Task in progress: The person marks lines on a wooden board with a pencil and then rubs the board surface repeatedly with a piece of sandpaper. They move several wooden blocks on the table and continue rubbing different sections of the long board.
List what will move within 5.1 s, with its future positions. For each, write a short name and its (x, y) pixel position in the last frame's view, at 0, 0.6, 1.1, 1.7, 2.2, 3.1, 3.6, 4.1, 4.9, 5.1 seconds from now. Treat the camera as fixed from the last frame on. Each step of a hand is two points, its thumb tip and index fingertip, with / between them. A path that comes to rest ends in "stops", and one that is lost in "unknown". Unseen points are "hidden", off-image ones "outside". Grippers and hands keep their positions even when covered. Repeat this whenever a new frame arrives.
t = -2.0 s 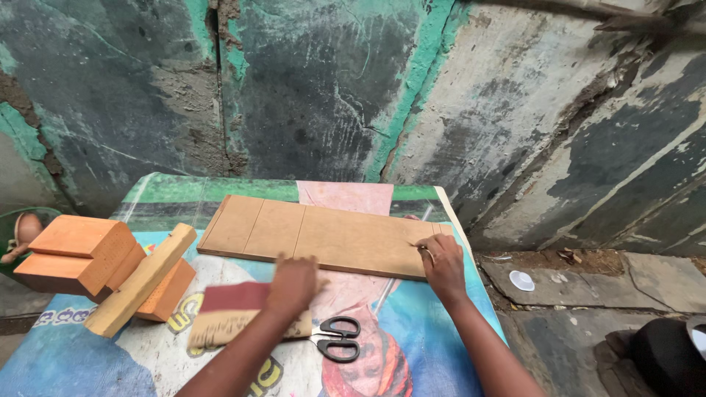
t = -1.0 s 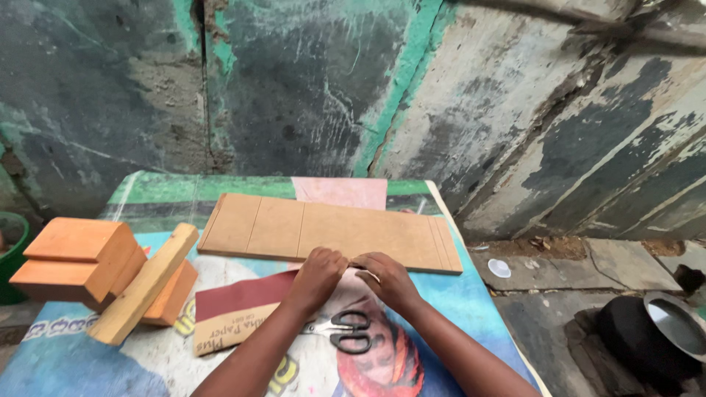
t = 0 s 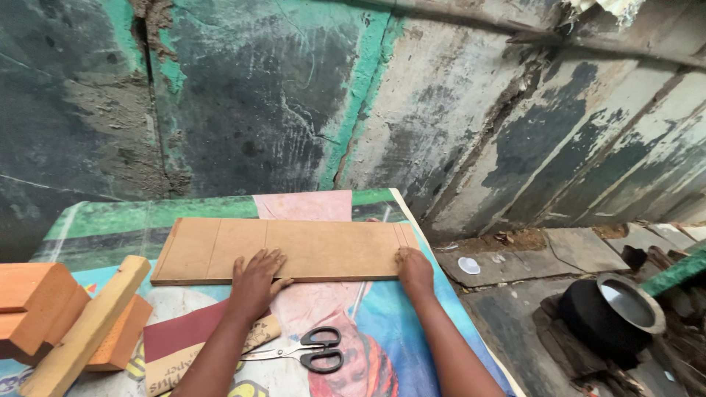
small folded sandpaper piece: hidden hidden hidden hidden (371, 248) (386, 251) (388, 252) (336, 265) (313, 277) (312, 278)
left hand: (290, 282)/(283, 256) (288, 280)/(277, 254) (290, 284)/(277, 255) (290, 286)/(277, 257) (292, 287)/(276, 256) (293, 287)/(278, 256) (293, 288)/(278, 256) (314, 286)/(309, 261) (304, 273)/(308, 271) (304, 273)/(307, 274)
right hand: (395, 260)/(393, 257) (376, 264)/(373, 257) (365, 268)/(360, 262) (369, 261)/(362, 255) (372, 250)/(368, 247) (385, 253)/(380, 241) (388, 256)/(383, 245) (345, 256)/(339, 256) (323, 276)/(318, 257) (323, 274)/(318, 262)

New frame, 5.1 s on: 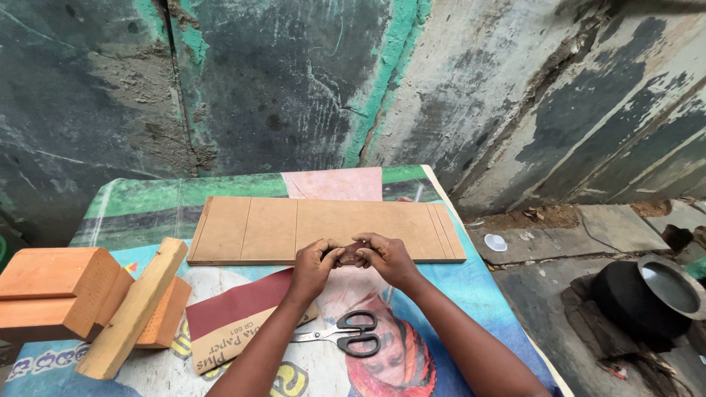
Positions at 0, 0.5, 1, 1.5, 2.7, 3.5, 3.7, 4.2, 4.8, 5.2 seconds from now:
small folded sandpaper piece: (349, 255) (351, 256) (350, 258) (349, 256) (346, 257) (401, 229) (393, 236) (390, 251) (387, 259) hidden
left hand: (340, 250)/(343, 251) (348, 253)/(350, 250) (346, 259)/(345, 255) (339, 255)/(342, 250) (340, 256)/(339, 254) (339, 270)/(323, 231) (332, 271)/(306, 231) (329, 266)/(302, 230) stops
right hand: (360, 251)/(354, 238) (359, 252)/(353, 243) (357, 256)/(352, 252) (361, 251)/(356, 251) (355, 257)/(349, 252) (401, 228)/(399, 225) (391, 238)/(390, 234) (393, 250)/(390, 251) (400, 261)/(394, 258) (433, 257)/(426, 256)

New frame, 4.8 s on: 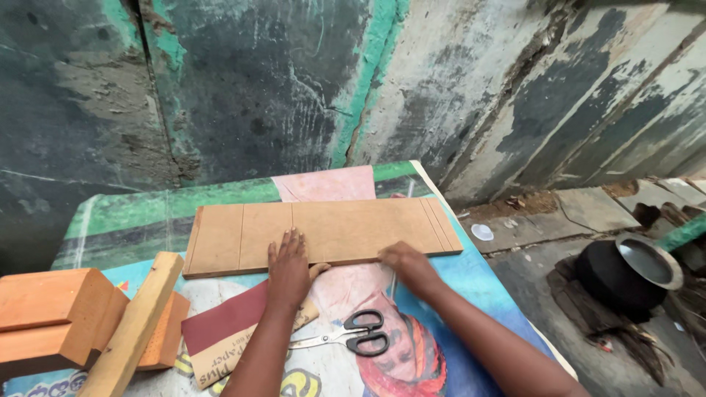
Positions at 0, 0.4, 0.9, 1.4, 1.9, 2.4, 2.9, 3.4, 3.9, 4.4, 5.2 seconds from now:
small folded sandpaper piece: (385, 257) hidden hidden hidden hidden (359, 260) hidden hidden hidden hidden (317, 259)
left hand: (329, 266)/(299, 233) (330, 264)/(302, 233) (332, 266)/(303, 234) (331, 265)/(302, 233) (332, 267)/(303, 234) (333, 268)/(303, 234) (332, 267)/(302, 235) (334, 267)/(304, 234) (335, 268)/(305, 231) (334, 270)/(301, 226) (330, 268)/(296, 217)
right hand: (398, 257)/(392, 256) (430, 252)/(424, 251) (403, 260)/(399, 257) (411, 235)/(407, 235) (406, 235)/(401, 233) (374, 262)/(368, 261) (366, 248)/(363, 250) (374, 227)/(368, 225) (373, 225)/(367, 227) (374, 220)/(370, 219) (328, 255)/(323, 253)

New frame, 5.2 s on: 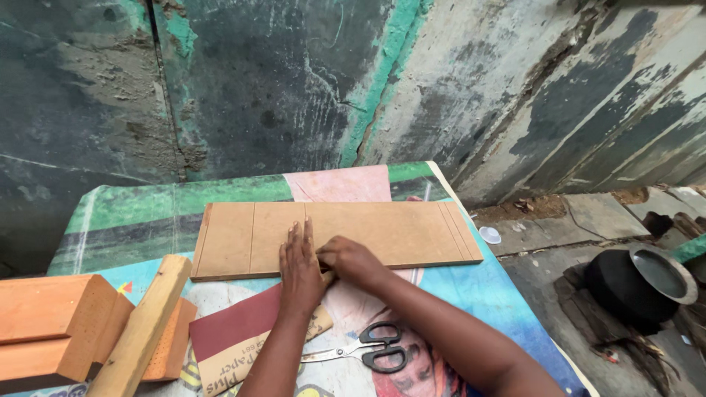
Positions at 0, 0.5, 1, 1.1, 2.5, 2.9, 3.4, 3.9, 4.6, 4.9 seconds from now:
small folded sandpaper piece: (324, 260) (328, 232) (321, 212) (317, 210) (318, 245) (314, 210) (314, 260) (321, 266) (334, 268) (330, 209)
left hand: (339, 271)/(306, 217) (343, 272)/(302, 218) (342, 275)/(298, 220) (343, 274)/(299, 218) (295, 238)/(265, 210) (295, 241)/(267, 212) stops
right hand: (336, 257)/(331, 255) (334, 239)/(330, 240) (328, 211)/(322, 217) (319, 217)/(319, 217) (323, 254)/(321, 251) (316, 214)/(314, 216) (322, 262)/(316, 258) (331, 270)/(322, 267) (340, 270)/(334, 269) (333, 218)/(331, 218)

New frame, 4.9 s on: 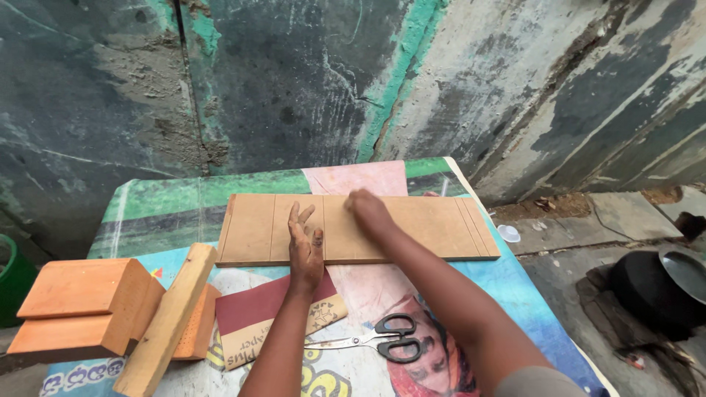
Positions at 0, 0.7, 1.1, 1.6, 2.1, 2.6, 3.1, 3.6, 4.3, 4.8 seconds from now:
small folded sandpaper piece: (350, 203) (363, 197) (380, 257) (379, 235) (374, 199) (395, 218) (413, 256) (412, 223) (420, 221) (417, 199)
left hand: (319, 229)/(295, 203) (323, 228)/(299, 203) (324, 227)/(301, 203) (324, 229)/(302, 205) (326, 230)/(304, 205) (328, 229)/(306, 204) (330, 229)/(309, 205) stops
right hand: (353, 212)/(350, 212) (363, 203)/(363, 202) (386, 264)/(376, 257) (381, 242)/(381, 241) (376, 202)/(374, 205) (399, 226)/(394, 223) (418, 259)/(409, 253) (418, 229)/(409, 223) (425, 229)/(416, 221) (420, 203)/(416, 204)

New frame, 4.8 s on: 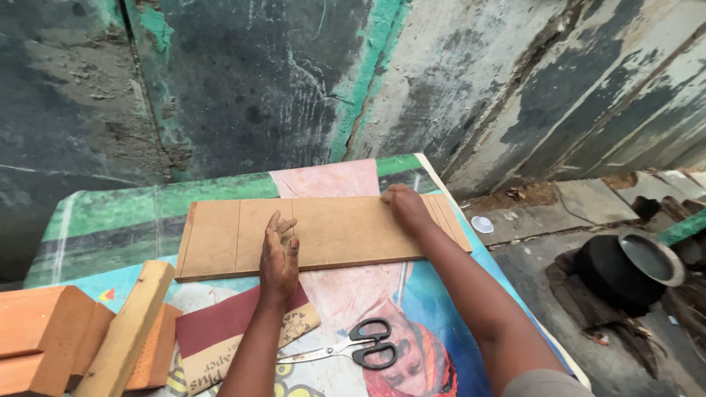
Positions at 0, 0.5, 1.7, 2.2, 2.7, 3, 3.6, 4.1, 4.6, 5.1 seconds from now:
small folded sandpaper piece: (387, 197) (412, 234) (389, 254) (400, 252) (398, 254) hidden hidden hidden hidden hidden
left hand: (296, 237)/(277, 213) (295, 236)/(275, 212) (296, 236)/(279, 213) (295, 235)/(280, 213) (298, 236)/(282, 212) (297, 239)/(282, 217) (301, 240)/(286, 218) (300, 242)/(288, 219) (307, 243)/(304, 231) (311, 244)/(308, 236)
right hand: (390, 201)/(387, 203) (416, 239)/(408, 234) (403, 251)/(397, 251) (412, 255)/(408, 256) (405, 260)/(403, 262) (440, 247)/(437, 249) (406, 256)/(402, 254) (421, 242)/(421, 243) (413, 233)/(412, 234) (414, 226)/(411, 224)

